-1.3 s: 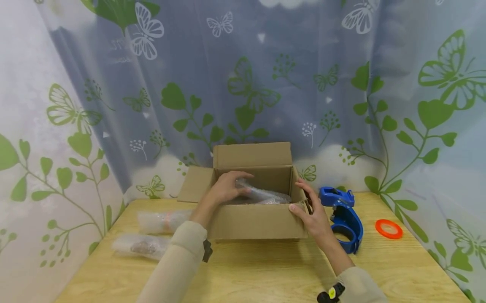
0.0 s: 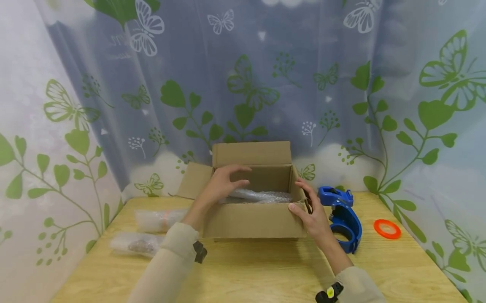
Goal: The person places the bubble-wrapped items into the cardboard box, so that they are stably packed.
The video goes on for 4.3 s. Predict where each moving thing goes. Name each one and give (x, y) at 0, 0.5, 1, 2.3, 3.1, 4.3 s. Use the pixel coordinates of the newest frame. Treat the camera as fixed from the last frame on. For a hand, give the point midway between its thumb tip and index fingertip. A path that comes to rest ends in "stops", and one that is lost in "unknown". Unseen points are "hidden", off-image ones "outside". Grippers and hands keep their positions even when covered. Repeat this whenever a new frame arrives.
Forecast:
bubble-wrapped item with dark brown patch: (141, 245) (141, 245) (141, 245) (147, 244) (149, 248) (154, 234)
left hand: (250, 175) (219, 173) (184, 185) (154, 238) (158, 242) (156, 229)

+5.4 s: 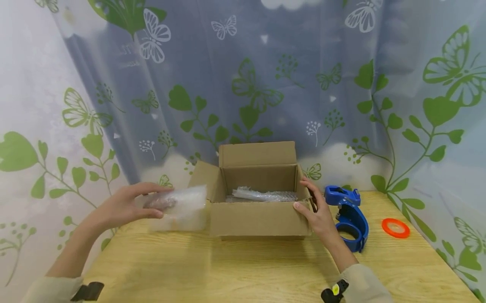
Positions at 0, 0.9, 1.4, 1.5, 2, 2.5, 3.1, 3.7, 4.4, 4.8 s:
bubble-wrapped item with dark brown patch: (174, 200) (231, 174) (252, 175) (255, 176) (264, 183) (265, 191) (267, 197) stops
left hand: (172, 200) (226, 173) (247, 173) (249, 175) (258, 181) (259, 189) (259, 188) (256, 183) (212, 176) (189, 175)

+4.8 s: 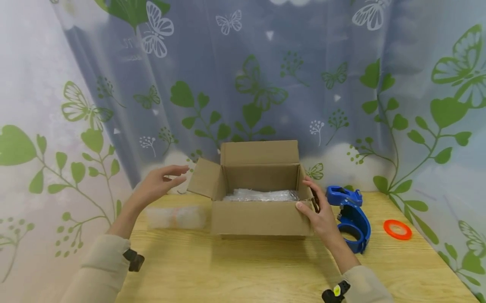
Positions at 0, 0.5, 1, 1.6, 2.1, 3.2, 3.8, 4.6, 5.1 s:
bubble-wrapped item with orange band: (177, 217) (177, 217) (179, 216) (181, 215) (175, 211) (158, 168) (199, 152) (252, 168) (263, 178)
left hand: (190, 173) (185, 193) (186, 207) (186, 208) (180, 205) (156, 168) (188, 150) (248, 161) (262, 171)

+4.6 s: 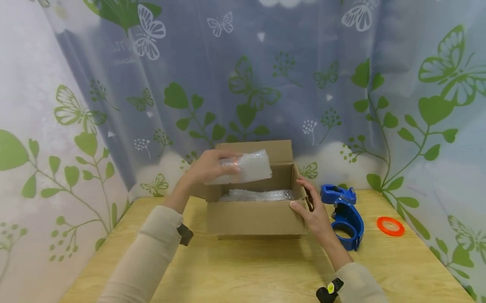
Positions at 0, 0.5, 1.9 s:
bubble-wrapped item with orange band: (241, 168) (254, 177) (256, 186)
left hand: (242, 162) (256, 171) (254, 176)

